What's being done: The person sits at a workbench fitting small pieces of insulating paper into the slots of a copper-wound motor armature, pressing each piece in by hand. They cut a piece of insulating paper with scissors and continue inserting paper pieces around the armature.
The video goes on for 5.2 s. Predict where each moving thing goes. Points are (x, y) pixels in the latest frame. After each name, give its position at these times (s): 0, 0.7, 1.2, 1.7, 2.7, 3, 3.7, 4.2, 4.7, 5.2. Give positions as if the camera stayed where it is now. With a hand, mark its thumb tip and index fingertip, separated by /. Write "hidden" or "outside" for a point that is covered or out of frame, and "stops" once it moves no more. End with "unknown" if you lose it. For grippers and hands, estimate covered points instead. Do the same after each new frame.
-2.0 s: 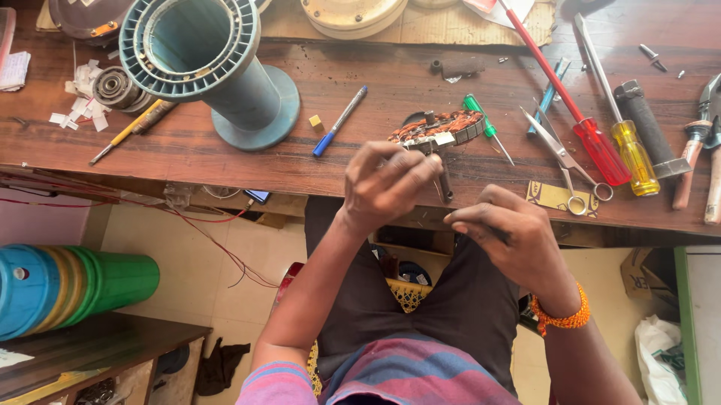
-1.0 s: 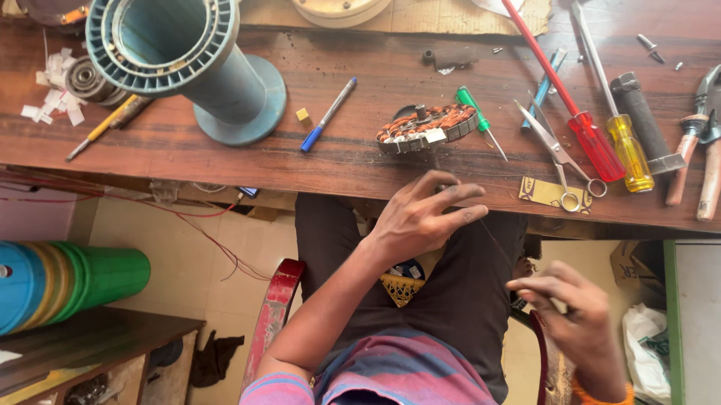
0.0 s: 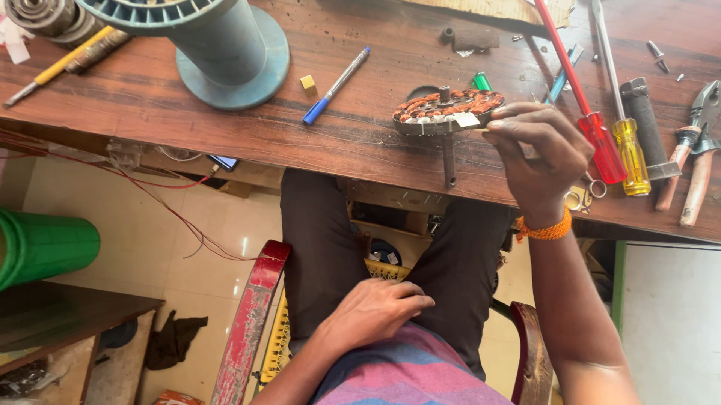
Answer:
copper-wound motor armature: (448, 113) (451, 113) (458, 109) (459, 108) (458, 113) (459, 112) (476, 111) (474, 107) stops
small yellow insulating paper piece: (466, 119) (466, 119) (466, 119) (469, 117) (467, 121) (469, 121) (483, 116) (478, 119) stops
left hand: (414, 316)/(429, 304) (434, 151)/(442, 110) (450, 143)/(454, 93) (454, 137)/(465, 102) (461, 138)/(456, 108) (459, 134)/(458, 105) (484, 130)/(476, 99) (475, 138)/(472, 104) (465, 133)/(464, 106) (466, 133)/(465, 104)
right hand: (483, 125)/(498, 123) (481, 129)/(496, 133) (484, 134)/(497, 135) (483, 122)/(497, 127) (472, 136)/(476, 141) (472, 145)/(475, 139) (505, 137)/(504, 137) (503, 132)/(503, 136) (485, 129)/(491, 136) (485, 138)/(486, 137)

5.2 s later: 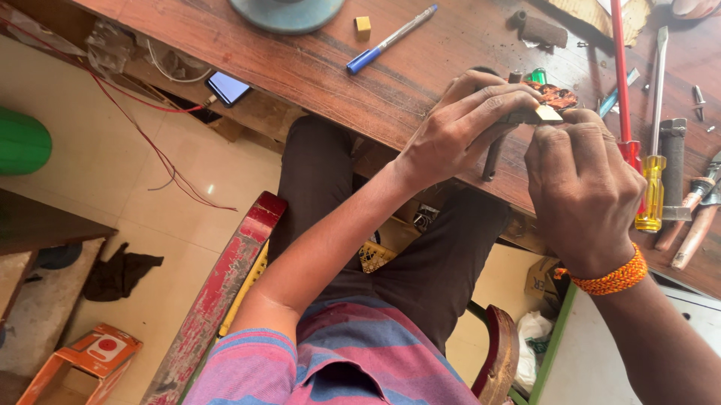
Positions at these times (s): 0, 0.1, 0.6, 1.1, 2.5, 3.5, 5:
copper-wound motor armature: (535, 101) (536, 102) (534, 97) (527, 97) (513, 105) (505, 102) (519, 105)
small yellow insulating paper piece: (549, 114) (550, 114) (544, 112) (530, 113) (497, 108) (485, 107) (506, 119)
left hand: (517, 127)/(532, 95) (519, 126)/(534, 94) (515, 122)/(530, 93) (497, 126)/(518, 96) (485, 122)/(497, 99) (482, 116)/(483, 96) (493, 122)/(514, 103)
right hand: (543, 136)/(547, 135) (543, 136)/(544, 132) (544, 137)/(548, 126) (535, 143)/(532, 135) (423, 247)/(431, 241) (413, 255)/(419, 245) (404, 247)/(407, 243)

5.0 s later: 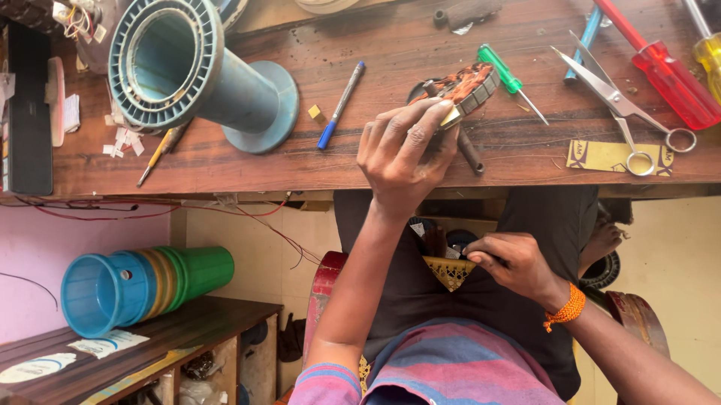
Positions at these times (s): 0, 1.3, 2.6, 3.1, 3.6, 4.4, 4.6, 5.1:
copper-wound motor armature: (460, 97) (439, 101) (428, 106) (432, 106) (447, 103) (474, 94) stops
small yellow insulating paper piece: (451, 117) (426, 121) (418, 121) (424, 120) (437, 118) (462, 109) stops
left hand: (452, 121)/(445, 103) (432, 124)/(428, 103) (423, 130)/(424, 106) (433, 133)/(430, 109) (446, 126)/(437, 110) (465, 122)/(449, 100) stops
right hand: (465, 256)/(469, 250) (473, 269)/(475, 258) (483, 295)/(483, 277) (475, 287)/(476, 272) (470, 267)/(472, 256) (550, 140)/(540, 136) (564, 139)/(559, 136) (502, 228)/(496, 221)

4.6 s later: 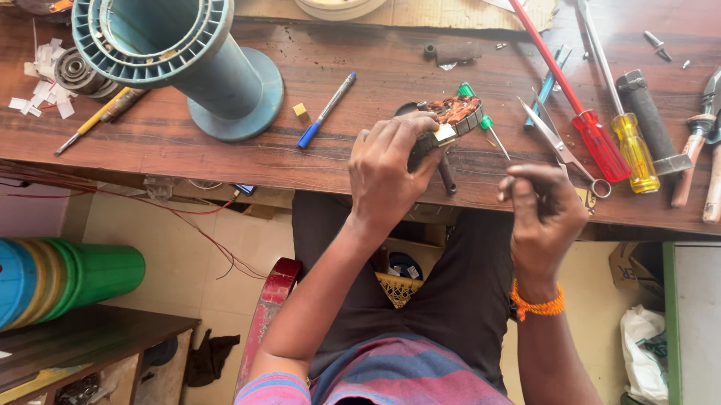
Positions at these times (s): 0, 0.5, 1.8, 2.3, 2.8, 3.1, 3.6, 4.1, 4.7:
copper-wound motor armature: (448, 120) (447, 119) (446, 118) (432, 133) stops
steel scissors: (563, 155) (563, 155) (563, 155) (563, 155) (563, 155) (563, 155) (563, 155) (563, 153) (600, 151)
small yellow insulating paper piece: (445, 133) (444, 132) (434, 129) (450, 248) (448, 241) (461, 276) (451, 283) (441, 258) (449, 265)
left hand: (441, 149)/(432, 125) (441, 150)/(434, 122) (425, 136)/(424, 127) (430, 254)/(446, 248) (425, 247)/(445, 241) (440, 283)/(459, 276) (450, 291)/(450, 264) (433, 257)/(427, 255) (440, 255)/(445, 251)
right hand: (518, 175)/(514, 172) (450, 249)/(444, 243) (420, 269)/(417, 265) (483, 286)/(451, 284) (495, 288)/(456, 277) (471, 278)/(464, 275) (460, 284)/(477, 252) (582, 197)/(608, 186) (643, 172)/(645, 158)

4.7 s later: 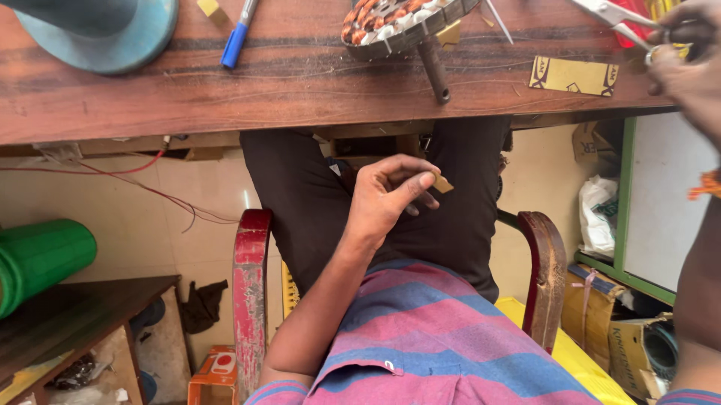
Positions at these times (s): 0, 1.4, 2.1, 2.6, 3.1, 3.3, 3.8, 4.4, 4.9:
steel scissors: (611, 13) (481, 219) (608, 187) (567, 184) (552, 184) (547, 185) (567, 189) (450, 212) (446, 216)
small yellow insulating paper piece: (442, 183) (467, 187) (469, 170) (481, 236) (479, 249) (476, 252) (453, 196) (434, 174) (428, 175)
left hand: (431, 175)/(435, 168) (464, 171)/(464, 173) (459, 158)/(461, 156) (471, 247)/(475, 232) (467, 255)/(479, 244) (462, 254)/(478, 234) (441, 197)/(445, 187) (428, 174)/(426, 163) (422, 175)/(419, 165)
right hand: (656, 34)/(660, 15) (470, 296)/(451, 255) (506, 257)/(492, 218) (500, 241)/(490, 227) (492, 248)/(483, 230) (482, 244)/(483, 229) (462, 219)/(474, 199) (445, 291)/(421, 249) (440, 289)/(429, 263)

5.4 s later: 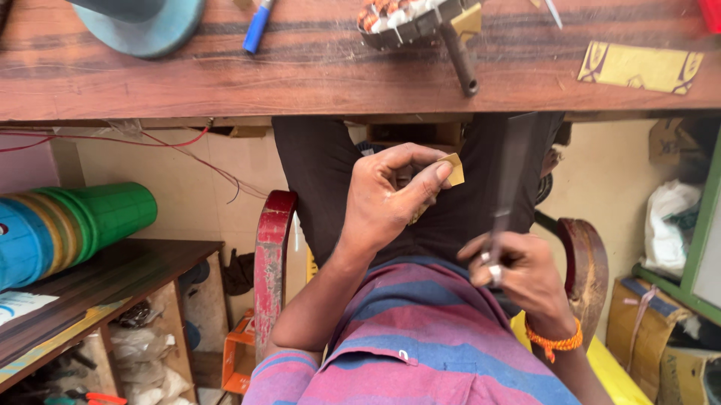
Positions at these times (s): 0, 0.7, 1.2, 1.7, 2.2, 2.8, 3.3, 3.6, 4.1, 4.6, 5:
copper-wound motor armature: (417, 18) (417, 18) (417, 18) outside outside outside outside outside outside outside outside
steel scissors: (504, 208) (658, 2) (601, 3) stops
small yellow insulating paper piece: (453, 170) (431, 172) (470, 161) outside outside outside outside outside outside outside (472, 1)
left hand: (446, 169)/(451, 157) (417, 162)/(423, 158) (461, 138)/(466, 156) (416, 55)/outside (459, 33)/outside (443, 44)/outside (443, 44)/outside (453, 34)/outside (454, 13)/outside (454, 18)/outside (453, 20)/outside
right hand: (469, 276)/(468, 250) (675, 55)/(681, 9) (496, 168)/(491, 162) outside outside outside outside outside outside (551, 59)/outside (543, 27)/outside

